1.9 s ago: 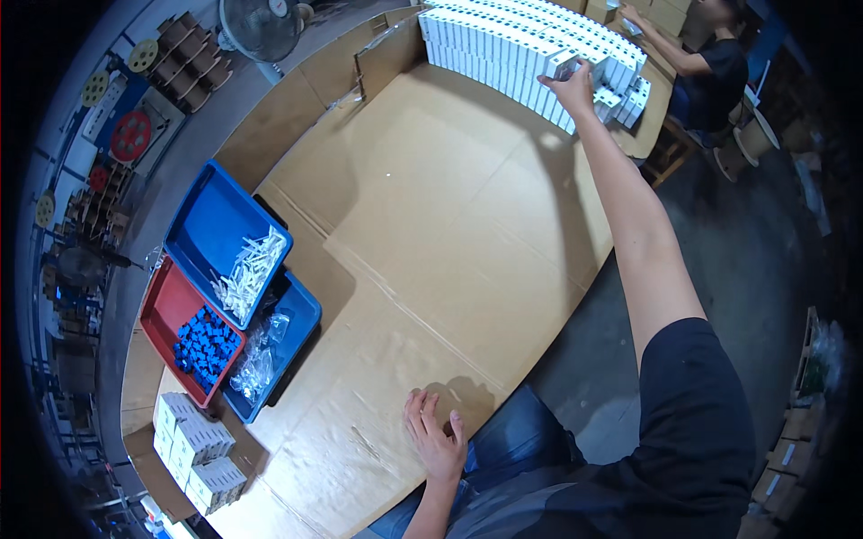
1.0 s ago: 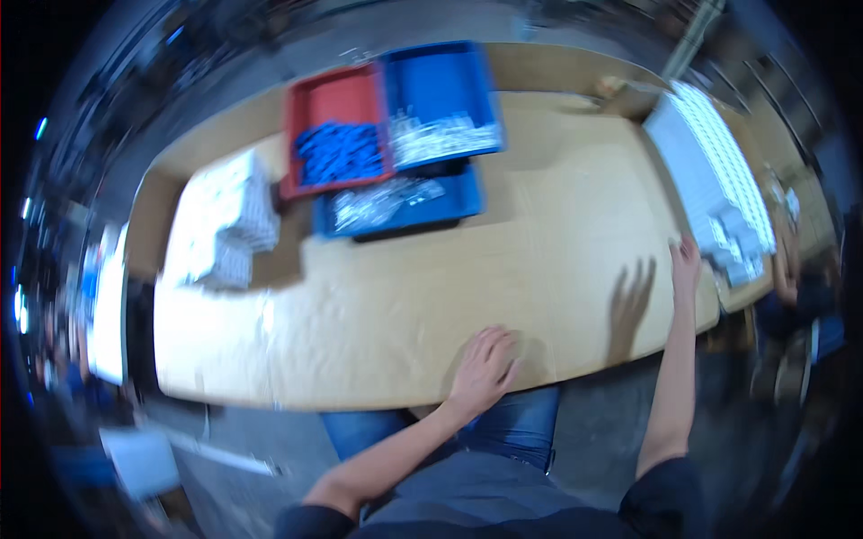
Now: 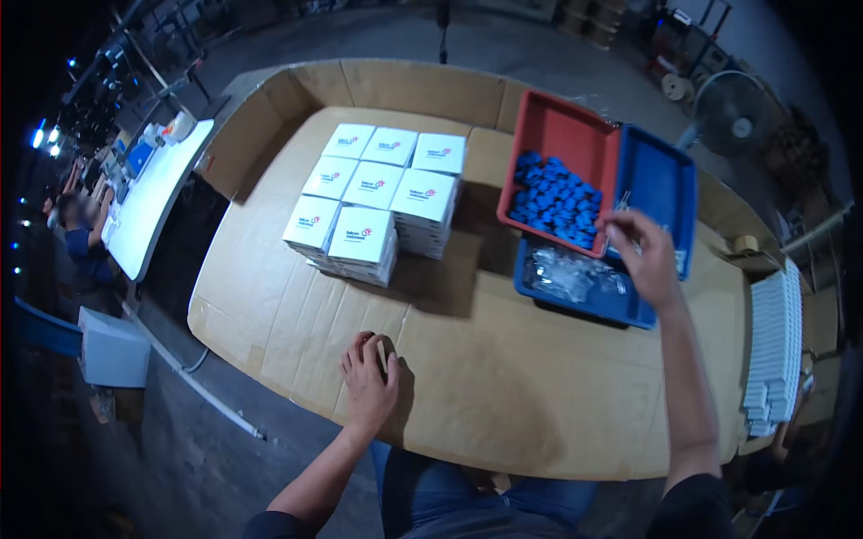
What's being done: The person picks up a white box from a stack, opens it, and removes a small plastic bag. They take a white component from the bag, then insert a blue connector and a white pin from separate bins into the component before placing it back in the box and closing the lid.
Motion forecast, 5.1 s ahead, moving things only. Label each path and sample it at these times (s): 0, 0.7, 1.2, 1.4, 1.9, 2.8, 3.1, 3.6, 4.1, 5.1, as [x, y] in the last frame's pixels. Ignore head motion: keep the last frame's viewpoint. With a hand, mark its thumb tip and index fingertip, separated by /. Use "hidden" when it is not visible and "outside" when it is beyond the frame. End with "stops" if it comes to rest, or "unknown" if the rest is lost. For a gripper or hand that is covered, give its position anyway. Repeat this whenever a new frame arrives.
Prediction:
white plastic box base: [349, 146] [349, 146] [348, 146] [344, 134] [367, 160] outside outside [533, 512] [536, 480] [519, 483]
white square lid with logo: [349, 140] [349, 140] [347, 141] [343, 129] [361, 149] outside outside [543, 519] [545, 488] [530, 486]
left hand: [393, 361]/[381, 340] [395, 379]/[380, 351] [399, 377]/[385, 352] [399, 372]/[384, 347] [400, 355]/[386, 335] outside/[509, 512] [463, 528]/[520, 490] [521, 467]/[544, 457] [524, 445]/[546, 426] [494, 435]/[536, 426]
right hand: [612, 231]/[607, 223] [393, 113]/[404, 122] [353, 145]/[372, 146] [347, 127]/[363, 130] [394, 152]/[396, 117] outside outside/[546, 521] [504, 518]/[534, 468] [513, 496]/[540, 429] [495, 479]/[509, 439]

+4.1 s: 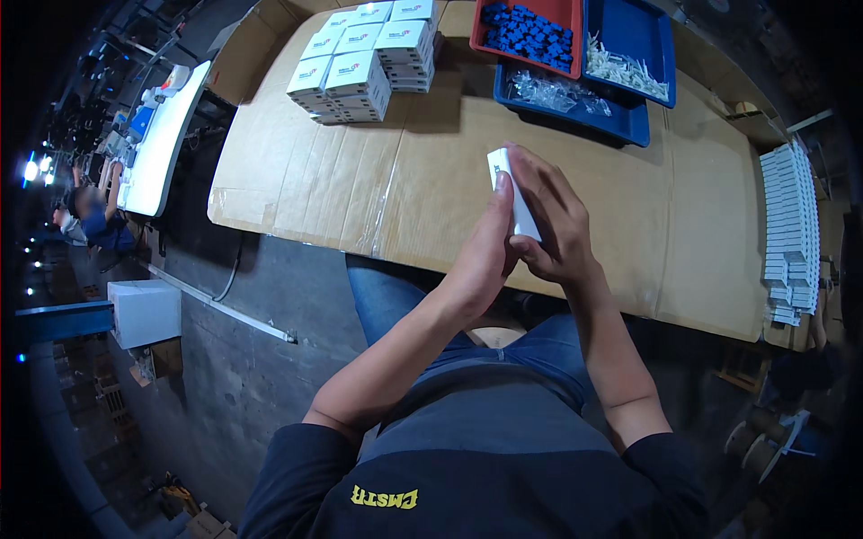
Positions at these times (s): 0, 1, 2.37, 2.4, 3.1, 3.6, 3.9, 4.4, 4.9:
white plastic box base: [510, 193] [503, 223] [534, 189] [534, 189] [515, 190] [493, 184] [501, 192] [540, 208] [572, 228]
white square lid with logo: [519, 195] [514, 222] [544, 191] [543, 190] [524, 193] [505, 185] [513, 192] [553, 206] [584, 226]
left hand: [500, 180]/[531, 189] [467, 168]/[526, 201] [525, 172]/[553, 180] [524, 173]/[552, 182] [509, 183]/[535, 193] [491, 179]/[516, 185] [496, 187]/[502, 170] [542, 230]/[517, 176] [574, 271]/[532, 177]
right hand: [499, 243]/[511, 158] [490, 258]/[488, 185] [528, 231]/[546, 156] [529, 230]/[545, 157] [528, 226]/[526, 166] [518, 219]/[508, 160] [519, 229]/[513, 165] [554, 248]/[549, 207] [603, 228]/[563, 209]

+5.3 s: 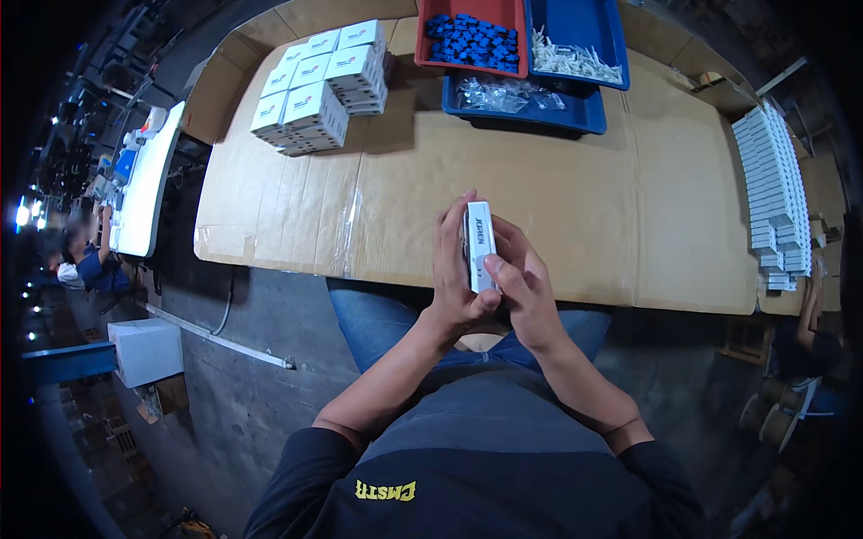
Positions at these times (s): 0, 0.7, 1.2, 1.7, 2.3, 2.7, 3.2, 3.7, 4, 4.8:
white plastic box base: [479, 245] [423, 250] [446, 216] [525, 248] [590, 211] [548, 190] [518, 171] [478, 217] [448, 229] [492, 219]
white square lid with logo: [491, 244] [436, 247] [460, 214] [537, 251] [600, 210] [560, 191] [530, 169] [490, 214] [461, 223] [504, 216]
left hand: [504, 296]/[462, 194] [417, 285]/[416, 208] [453, 246]/[436, 175] [508, 225]/[540, 230] [603, 262]/[584, 229] [545, 173]/[548, 170] [517, 166]/[535, 176] [475, 207]/[504, 230] [440, 223]/[477, 231] [520, 265]/[477, 175]
right hand: [485, 258]/[482, 218] [438, 261]/[433, 226] [465, 256]/[470, 197] [520, 301]/[536, 210] [658, 236]/[602, 181] [575, 233]/[574, 184] [547, 199]/[545, 166] [507, 246]/[502, 212] [481, 253]/[473, 218] [501, 225]/[498, 194]

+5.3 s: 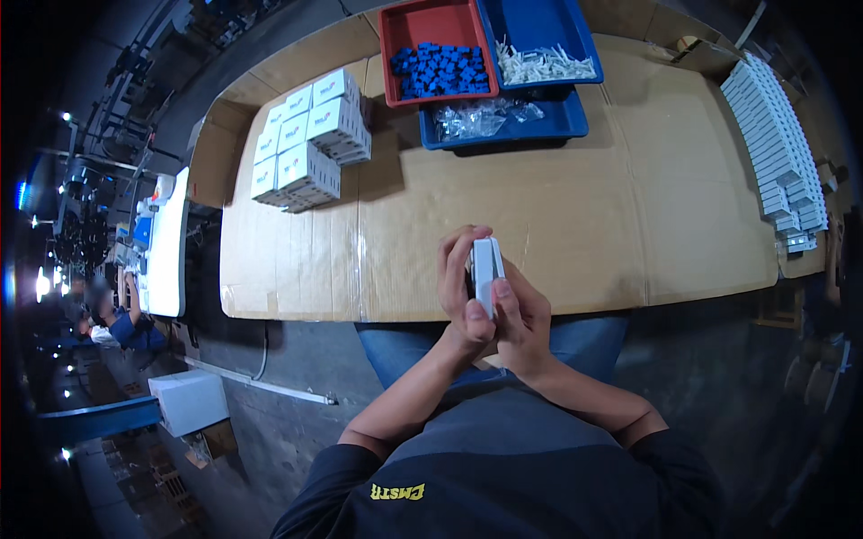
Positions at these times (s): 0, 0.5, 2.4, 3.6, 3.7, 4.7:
white plastic box base: [483, 276] [482, 255] [453, 278] [413, 273] [413, 263] [440, 260]
white square lid with logo: [498, 271] [496, 258] [462, 275] [425, 269] [424, 259] [454, 254]
left hand: [483, 302]/[474, 231] [489, 274]/[460, 211] [466, 315]/[440, 236] [423, 318]/[399, 231] [445, 311]/[391, 236] [413, 264]/[478, 245]
right hand: [497, 286]/[487, 249] [507, 259]/[495, 223] [454, 280]/[456, 248] [428, 276]/[425, 242] [430, 275]/[427, 236] [440, 320]/[434, 231]

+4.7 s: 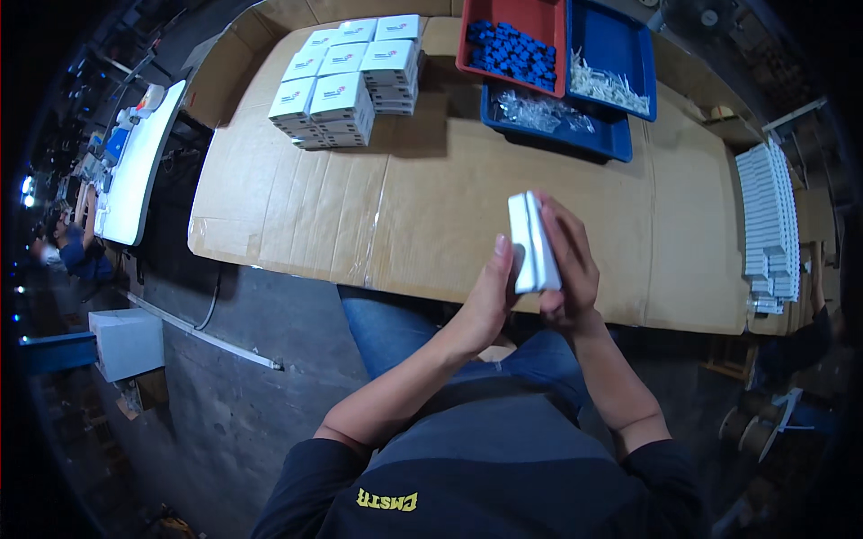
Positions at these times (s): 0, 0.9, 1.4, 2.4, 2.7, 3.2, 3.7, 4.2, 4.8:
white plastic box base: [526, 244] [549, 237] [557, 237] [496, 271] [490, 258] [546, 228] [550, 218] [542, 222] [532, 258]
white square lid with logo: [543, 241] [560, 237] [569, 235] [509, 267] [507, 260] [556, 232] [561, 220] [552, 225] [544, 265]
left hand: [497, 240]/[541, 238] [554, 235]/[566, 254] [566, 234]/[576, 263] [506, 315]/[462, 208] [500, 271]/[498, 207] [547, 260]/[535, 180] [548, 241]/[543, 180] [539, 243]/[535, 188] [521, 256]/[545, 210]
right hand: [537, 307]/[536, 212] [563, 273]/[570, 239] [578, 264]/[582, 234] [504, 289]/[514, 232] [495, 327]/[527, 248] [543, 283]/[562, 236] [561, 265]/[566, 223] [550, 273]/[554, 231] [574, 254]/[544, 266]

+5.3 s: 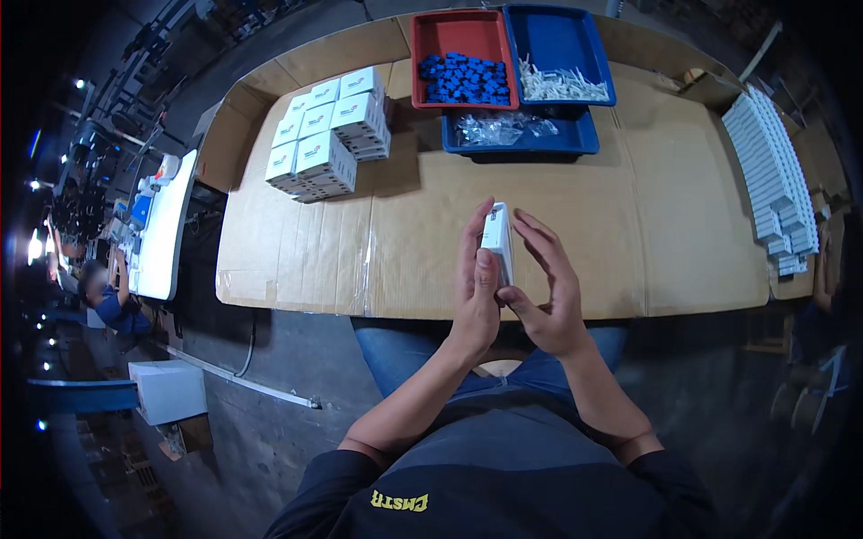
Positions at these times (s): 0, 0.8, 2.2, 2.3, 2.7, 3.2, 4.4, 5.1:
white plastic box base: [494, 244] [474, 258] [459, 277] [459, 276] [455, 257] [474, 272] [480, 244] [481, 250]
white square lid with logo: [506, 244] [487, 256] [469, 275] [469, 274] [466, 257] [487, 271] [540, 245] [542, 254]
left hand: [479, 247]/[488, 207] [460, 274]/[472, 226] [443, 308]/[458, 233] [446, 308]/[459, 233] [453, 286]/[449, 214] [452, 250]/[497, 248] [474, 270]/[450, 223] [478, 275]/[456, 227]
right hand: [501, 287]/[520, 226] [490, 288]/[496, 245] [473, 280]/[469, 245] [476, 280]/[470, 244] [474, 259]/[470, 230] [467, 309]/[468, 238] [527, 271]/[545, 260] [555, 218]/[556, 211]

